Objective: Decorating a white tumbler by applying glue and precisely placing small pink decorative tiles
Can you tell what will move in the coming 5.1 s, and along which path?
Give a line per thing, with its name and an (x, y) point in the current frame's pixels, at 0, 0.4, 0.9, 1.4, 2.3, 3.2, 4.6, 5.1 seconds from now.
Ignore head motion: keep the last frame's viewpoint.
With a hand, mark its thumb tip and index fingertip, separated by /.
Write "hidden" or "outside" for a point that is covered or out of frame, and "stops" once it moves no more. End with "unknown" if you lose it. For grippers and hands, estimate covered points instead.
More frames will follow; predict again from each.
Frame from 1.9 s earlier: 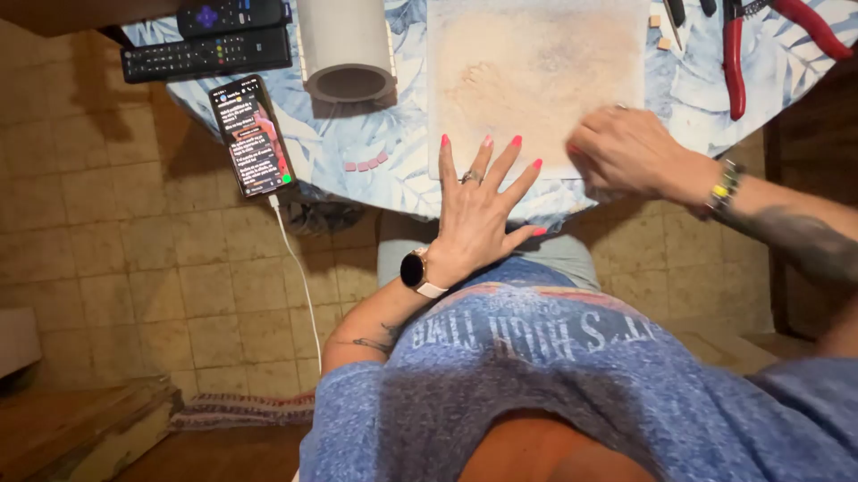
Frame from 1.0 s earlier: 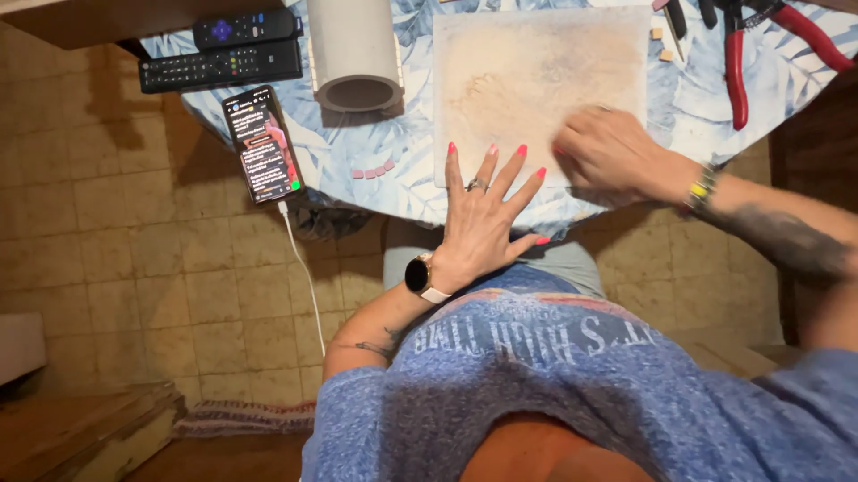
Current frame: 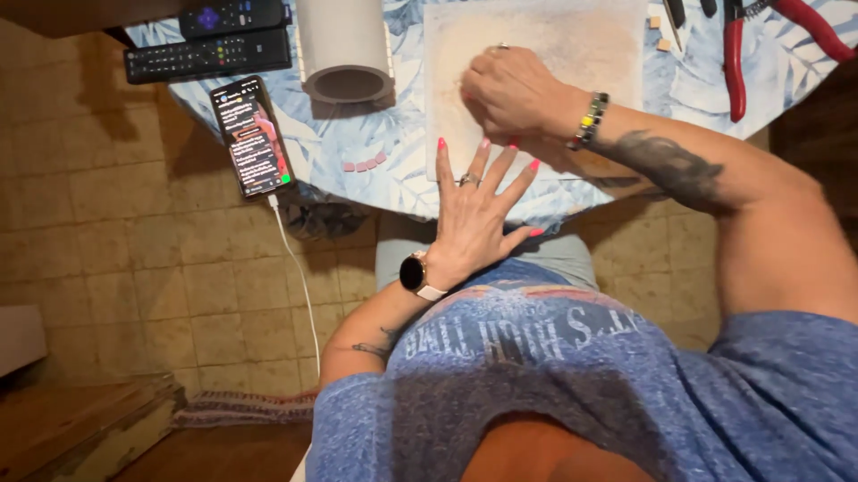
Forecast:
left hand: (536, 230)/(536, 166) (533, 237)/(536, 165) (531, 234)/(536, 168) (535, 231)/(534, 164) (535, 237)/(537, 164) (539, 162)/(537, 125) (534, 227)/(530, 162) (544, 221)/(539, 161)
right hand: (476, 100)/(482, 98) (569, 148)/(578, 153) (572, 158)/(581, 150) (461, 99)/(479, 102) (586, 154)/(594, 153) (556, 129)/(562, 150) (473, 106)/(483, 101) (581, 130)/(591, 151)

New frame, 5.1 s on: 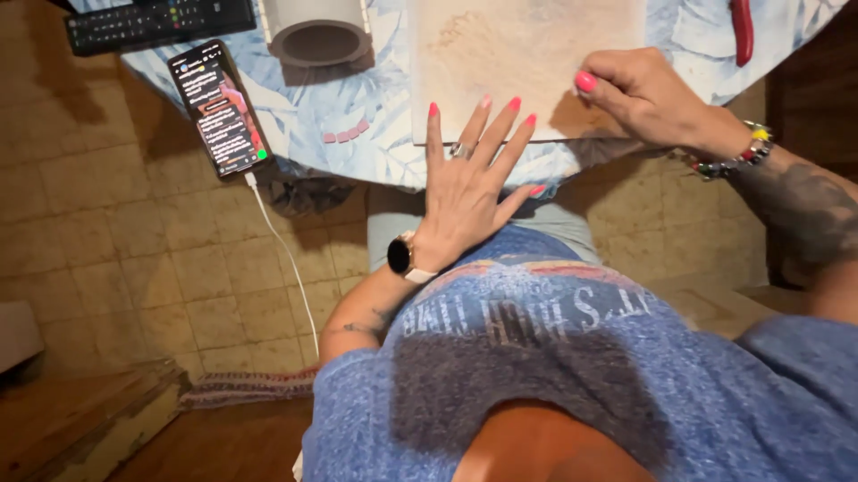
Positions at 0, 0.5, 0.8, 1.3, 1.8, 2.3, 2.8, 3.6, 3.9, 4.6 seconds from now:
left hand: (540, 184)/(534, 117) (532, 202)/(514, 132) (532, 200)/(515, 136) (536, 201)/(512, 135) (538, 200)/(513, 134) (535, 198)/(513, 134) stops
right hand: (578, 80)/(589, 103) (560, 119)/(578, 119) (434, 79)/(453, 74) (522, 108)/(531, 104) (567, 125)/(571, 126) (508, 102)/(510, 100) (439, 62)/(455, 61) (560, 94)/(570, 116) (559, 102)/(576, 121) (518, 108)/(528, 106)

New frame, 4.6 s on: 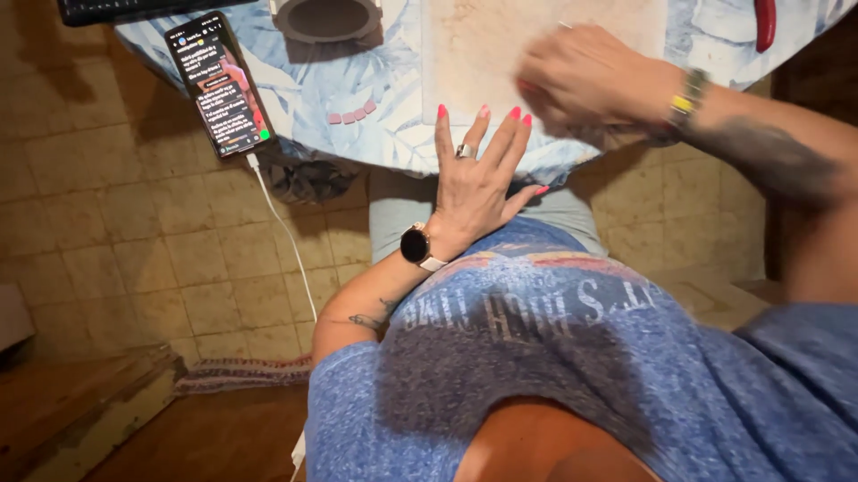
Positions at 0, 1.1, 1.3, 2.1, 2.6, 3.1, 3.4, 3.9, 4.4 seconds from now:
small pink tile: hidden hidden hidden (564, 90) hidden hidden hidden (545, 81) (534, 94)
left hand: (544, 185)/(525, 121) (549, 182)/(527, 120) (545, 181)/(526, 121) (548, 111)/(561, 68) (546, 139)/(551, 103) (539, 183)/(523, 118) (542, 186)/(525, 117) (553, 97)/(549, 78) (520, 95)/(539, 75)
right hand: (534, 94)/(544, 92) (471, 40)/(491, 42) (512, 76)/(522, 72) (575, 84)/(572, 106) (572, 99)/(583, 102) (453, 27)/(478, 37) (602, 124)/(607, 131) (551, 86)/(540, 106) (542, 90)/(534, 115)

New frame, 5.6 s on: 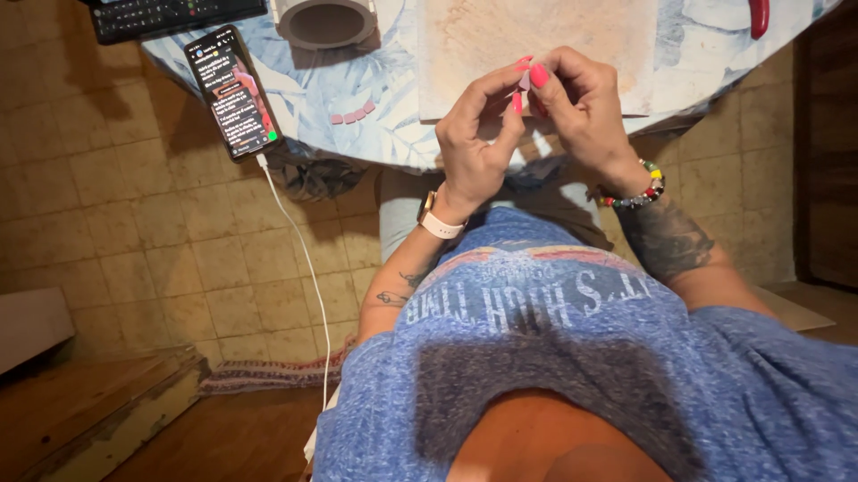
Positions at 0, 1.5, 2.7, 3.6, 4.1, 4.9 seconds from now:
left hand: (515, 102)/(518, 73) (552, 177)/(538, 106) (530, 178)/(533, 113) (540, 181)/(532, 109) stops
right hand: (531, 71)/(533, 94) (575, 88)/(592, 94) (548, 96)/(552, 78) (548, 79)/(559, 82) (574, 103)/(577, 88) (568, 80)/(573, 84)

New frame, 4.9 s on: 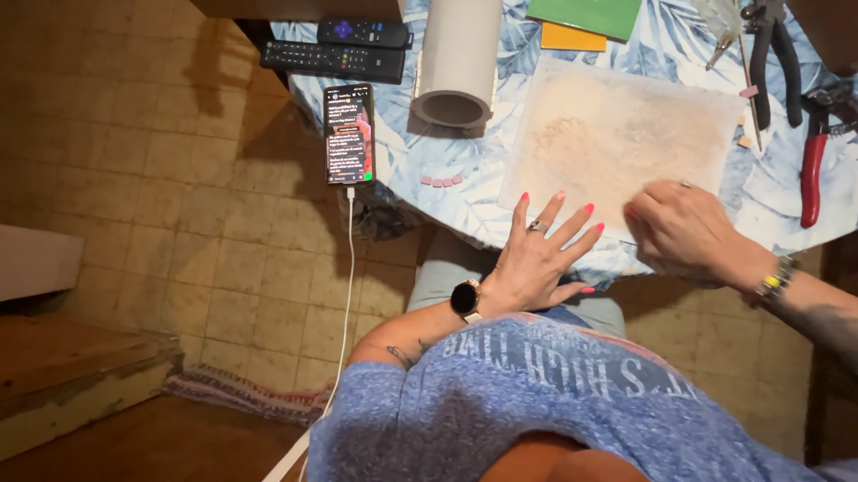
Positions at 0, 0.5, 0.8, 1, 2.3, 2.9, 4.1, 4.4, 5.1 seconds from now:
left hand: (587, 288)/(598, 228) (588, 289)/(601, 229) (603, 223)/(589, 172) (572, 187)/(576, 143) (596, 277)/(598, 231) (586, 284)/(594, 232) (583, 189)/(571, 136) (578, 178)/(577, 134) (578, 176)/(576, 136)
right hand: (634, 215)/(637, 219) (650, 242)/(659, 237) (614, 181)/(630, 200) (587, 157)/(582, 176) (633, 217)/(654, 221) (603, 212)/(613, 207) (597, 143)/(590, 158) (589, 142)/(582, 155) (587, 151)/(574, 160)

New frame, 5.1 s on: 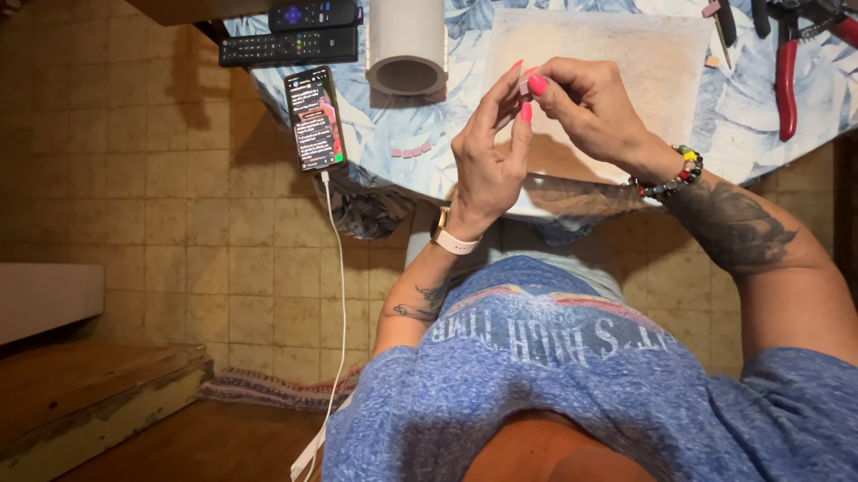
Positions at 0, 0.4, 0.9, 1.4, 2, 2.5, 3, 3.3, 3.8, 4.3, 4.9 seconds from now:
small pink tile: (524, 87) (526, 88) (531, 97) (535, 104) hidden hidden hidden hidden hidden hidden hidden
left hand: (526, 112)/(517, 70) (531, 107)/(521, 80) (527, 115)/(529, 89) (532, 119)/(531, 93) (558, 225)/(559, 174) (550, 227)/(559, 173) (553, 229)/(560, 174) (550, 229)/(560, 174) (550, 229)/(562, 173) (553, 229)/(560, 172) (565, 223)/(561, 171)
right hand: (531, 84)/(524, 98) (535, 89)/(517, 99) (544, 90)/(534, 114) (539, 100)/(537, 127) (598, 155)/(615, 154) (533, 104)/(545, 106) (555, 143)/(569, 135) (549, 143)/(559, 136) (536, 99)/(552, 102) (558, 141)/(565, 141) (654, 126)/(662, 105)

